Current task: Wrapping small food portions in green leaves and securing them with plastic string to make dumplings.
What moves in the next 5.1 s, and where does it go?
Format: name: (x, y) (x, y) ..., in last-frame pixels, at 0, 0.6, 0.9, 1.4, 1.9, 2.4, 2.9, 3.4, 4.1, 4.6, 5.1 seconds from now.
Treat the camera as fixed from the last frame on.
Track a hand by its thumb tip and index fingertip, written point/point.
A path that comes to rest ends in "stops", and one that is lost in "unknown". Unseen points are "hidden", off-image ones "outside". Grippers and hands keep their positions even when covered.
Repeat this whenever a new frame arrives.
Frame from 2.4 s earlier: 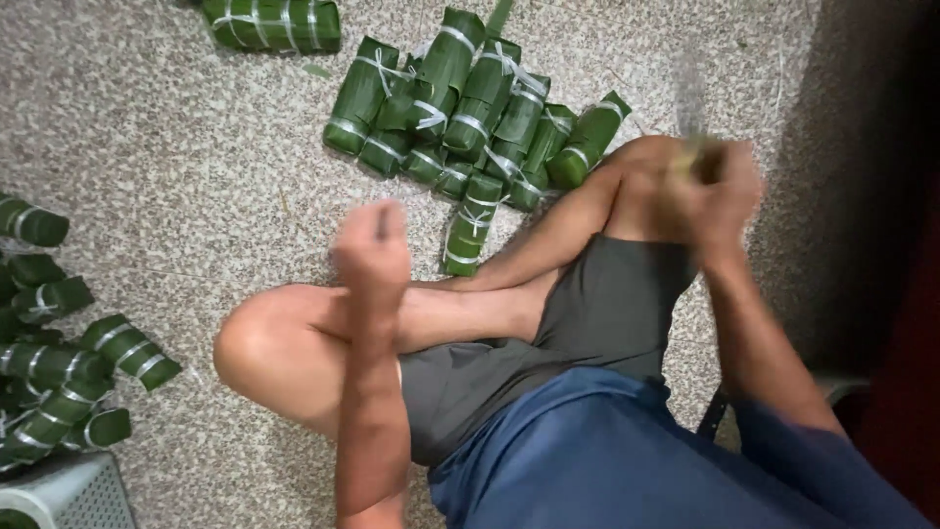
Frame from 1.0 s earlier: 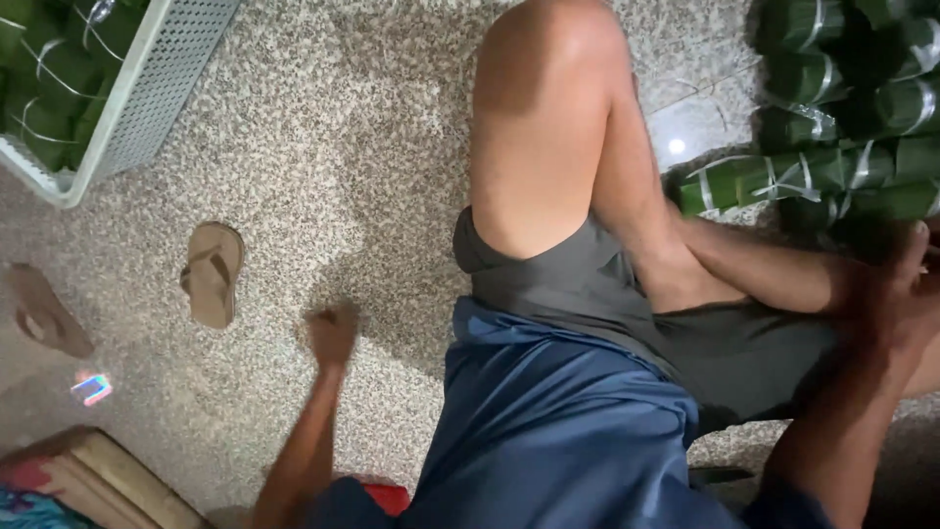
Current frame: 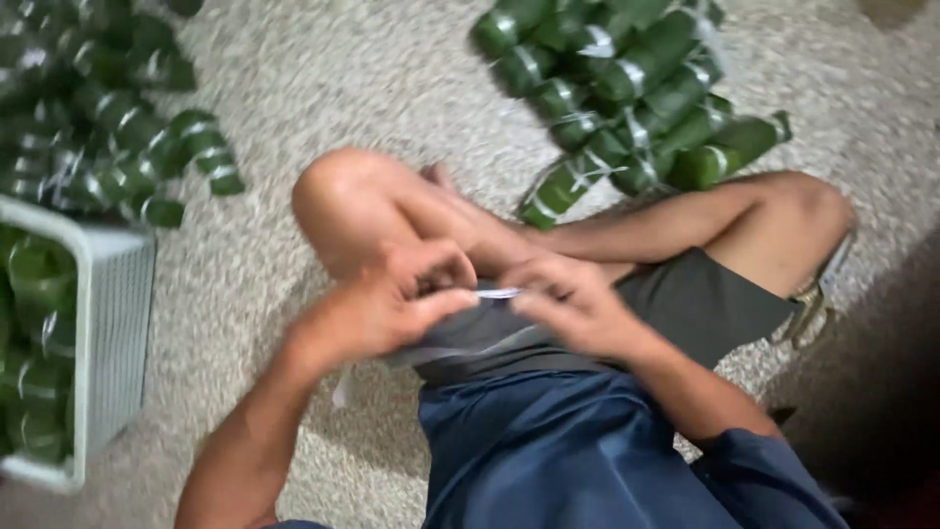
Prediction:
light green leaf-wrapped dumpling: (573, 179) (573, 179) (573, 179) (573, 179) (567, 148) (572, 131) (566, 154) (555, 187) (504, 159) (508, 164) (549, 175)
translucent white plastic string: (496, 295) (764, 223) (811, 236) (752, 276) (721, 284) (748, 273) (763, 278) (780, 269) (750, 266) (758, 267) (752, 273)
left hand: (468, 306)/(466, 295) (470, 149)/(485, 145) (485, 141)/(498, 128) (619, 122)/(621, 107) (602, 125)/(586, 136) (584, 121)/(585, 70) (584, 149)/(589, 141) (558, 206)/(571, 136) (509, 137)/(560, 142) (516, 166)/(529, 134) (578, 199)/(584, 183)
right hand: (516, 306)/(507, 288) (900, 267)/(886, 266) outside (645, 204)/(627, 205) (580, 245)/(630, 161) (620, 156)/(622, 121) (611, 168)/(612, 141) (602, 199)/(606, 160) (672, 113)/(645, 129) (598, 156)/(594, 160) (640, 131)/(631, 141)

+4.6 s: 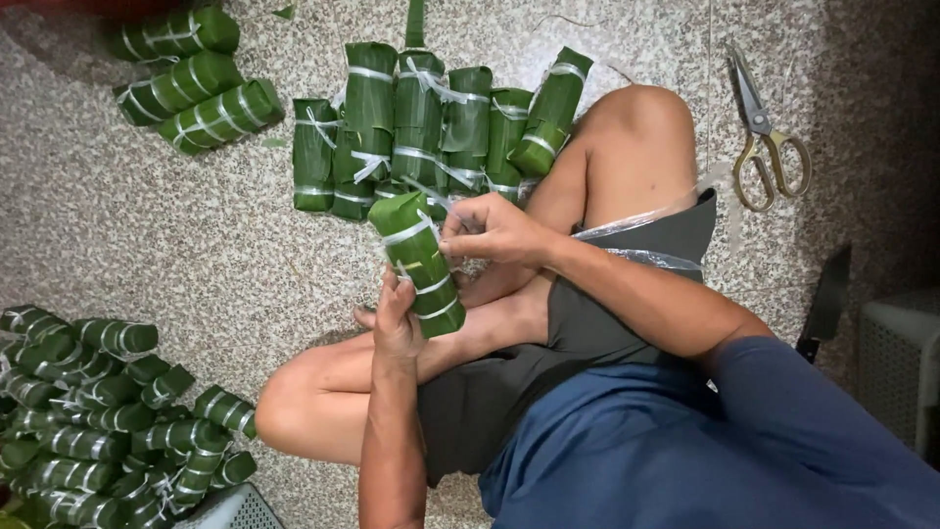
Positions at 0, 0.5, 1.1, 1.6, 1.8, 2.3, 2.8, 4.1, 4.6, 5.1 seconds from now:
light green leaf-wrapped dumpling: (417, 264) (432, 271) (420, 273) (471, 288) (470, 285) (448, 271) (440, 270) (443, 241) (454, 255) (447, 261)
translucent white plastic string: (632, 223) (640, 221) (481, 252) (431, 242) (421, 253) (480, 265) (503, 277) (615, 233) (597, 237) (604, 234)
left hand: (408, 287)/(403, 248) (450, 302)/(452, 274) (443, 298)/(422, 256) (486, 329)/(448, 246) (487, 323)/(452, 249) (471, 299)/(446, 258) (462, 287)/(448, 260) (468, 262)/(416, 227) (423, 257)/(410, 234) (394, 233)/(404, 233)
right hand: (440, 254)/(443, 255) (462, 193)/(464, 204) (500, 258)/(511, 248) (478, 264)/(470, 252) (485, 267)/(488, 267) (484, 255)/(488, 255) (530, 306)/(547, 291) (443, 263)/(442, 245) (469, 284)/(461, 262) (458, 290)/(458, 247)

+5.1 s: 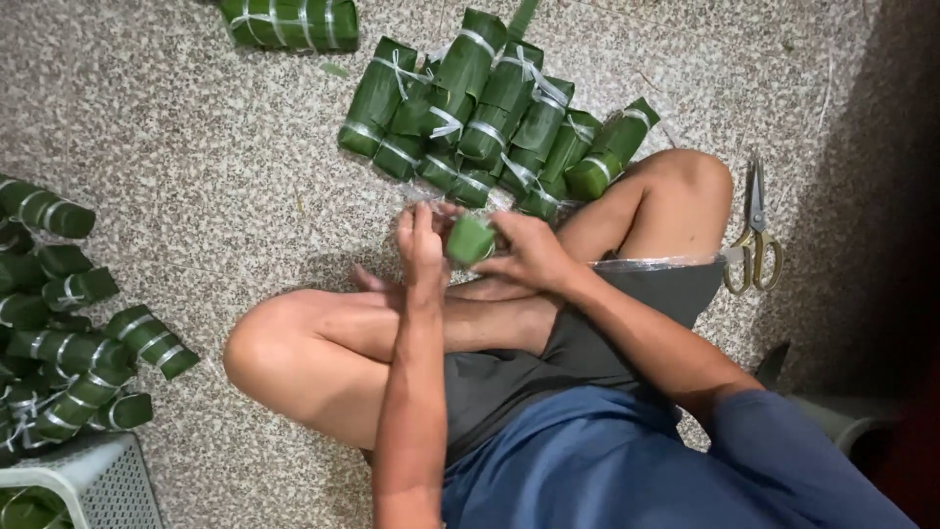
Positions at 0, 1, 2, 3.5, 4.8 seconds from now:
light green leaf-wrapped dumpling: (468, 242) (467, 231) (486, 207) (489, 214) (466, 225)
translucent white plastic string: (624, 266) (647, 283) (635, 272) (534, 298) (486, 283)
left hand: (419, 198)/(427, 203) (410, 213)/(414, 215) (491, 236)/(488, 244) (483, 241)/(486, 245) (466, 237)/(458, 241)
right hand: (471, 274)/(487, 233) (472, 244)/(503, 247) (469, 241)/(482, 240) (486, 234)/(481, 235) (482, 248)/(496, 246)

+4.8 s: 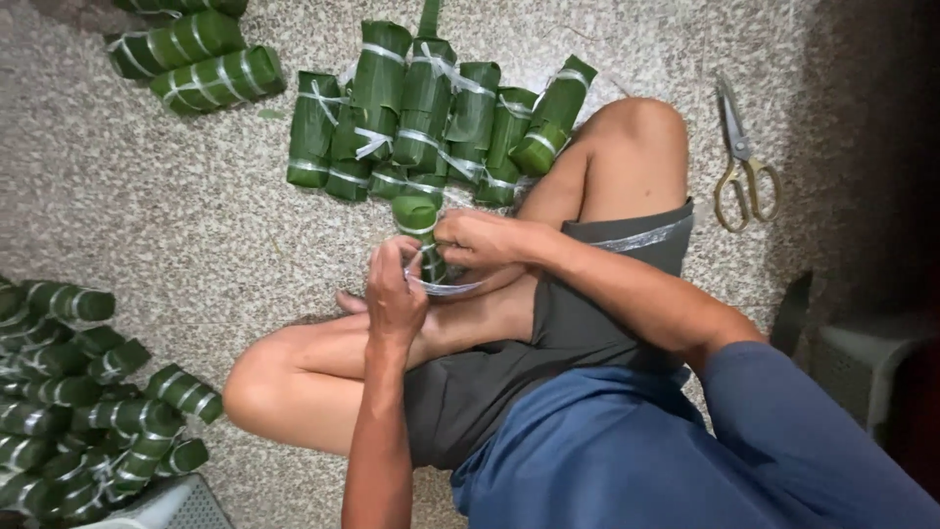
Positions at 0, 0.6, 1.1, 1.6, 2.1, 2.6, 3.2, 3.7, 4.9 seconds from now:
translucent white plastic string: (455, 289) (472, 261) (494, 231) (536, 187) (533, 185) (536, 185) (547, 188) (565, 187) (572, 179)
left hand: (422, 252)/(417, 256) (424, 235)/(412, 228) (413, 233)/(404, 230) (410, 230)/(400, 228) (413, 234)/(408, 234) (412, 239)/(412, 235) (403, 234)/(400, 232) (410, 243)/(412, 225) (411, 243)/(413, 243)
right hand: (444, 256)/(459, 250) (443, 274)/(466, 264) (432, 203)/(445, 216) (445, 282)/(441, 264) (419, 226)/(428, 228) (418, 227)/(398, 216) (413, 243)/(412, 233) (415, 240)/(426, 232) (424, 240)/(423, 240)

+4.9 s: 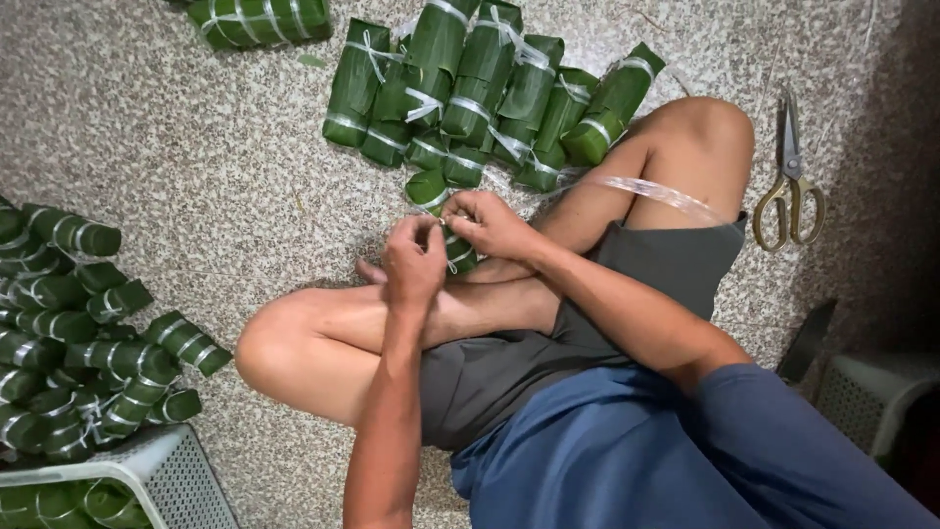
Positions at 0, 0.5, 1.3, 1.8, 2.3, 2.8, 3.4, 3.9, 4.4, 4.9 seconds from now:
gold-handled scissors: (789, 173) (789, 173) (813, 174) (705, 187) (482, 227) (483, 222) (868, 96) (842, 163) (860, 191) (860, 191)
light green leaf-wrapped dumpling: (442, 220) (442, 220) (442, 220) (442, 220) (442, 220) (442, 220) (442, 220) (442, 220) (459, 203) (280, 62)
translucent white plastic string: (609, 182) (612, 180) (279, 233) (257, 351) (325, 395) (363, 405) (399, 337) (483, 305) (615, 176) (610, 185)
left hand: (437, 228)/(438, 228) (426, 232)/(422, 233) (154, 268)/(174, 270) (325, 309)/(306, 280) (447, 336)/(437, 297) (494, 352)/(487, 310) (467, 313)/(472, 300) (519, 305)/(525, 302) (481, 222)/(427, 205) (273, 59)/(286, 72)
right hand: (450, 226)/(448, 225) (460, 205)/(466, 197) (807, 205)/(826, 207) (682, 252)/(743, 185) (513, 251)/(523, 220) (515, 249)/(524, 210) (784, 147)/(812, 141) (834, 168)/(849, 140) (650, 81)/(623, 94) (640, 85)/(621, 98)

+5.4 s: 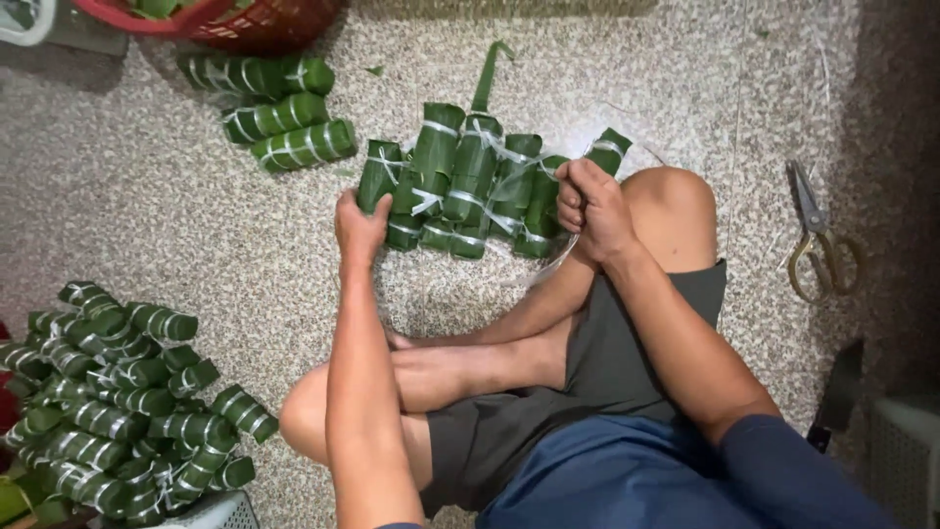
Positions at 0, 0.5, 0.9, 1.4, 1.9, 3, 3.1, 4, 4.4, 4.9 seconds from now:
dark green leaf-wrapped dumpling: (378, 184) (410, 256) (478, 252) (482, 267) (483, 263) (412, 261) (419, 261) (459, 268) (434, 285) (466, 294)
translucent white plastic string: (567, 242) (514, 286) (506, 300) (515, 300) (515, 300) (459, 262) (460, 258) (503, 245) (481, 209) (420, 269)
left hand: (392, 201)/(363, 196) (394, 285)/(394, 244) (499, 306)/(420, 242) (459, 268)/(456, 262) (462, 279)/(454, 272) (386, 267)/(430, 244) (388, 269)/(427, 247) (446, 271)/(436, 250) (427, 298)/(428, 265) (457, 307)/(452, 258)
right hand: (577, 161)/(564, 173) (493, 247)/(477, 221) (470, 268)/(472, 244) (476, 261)/(475, 249) (475, 266)/(478, 247) (457, 300)/(453, 274) (456, 293)/(453, 269) (482, 246)/(478, 249) (501, 219)/(491, 238) (502, 281)/(521, 284)

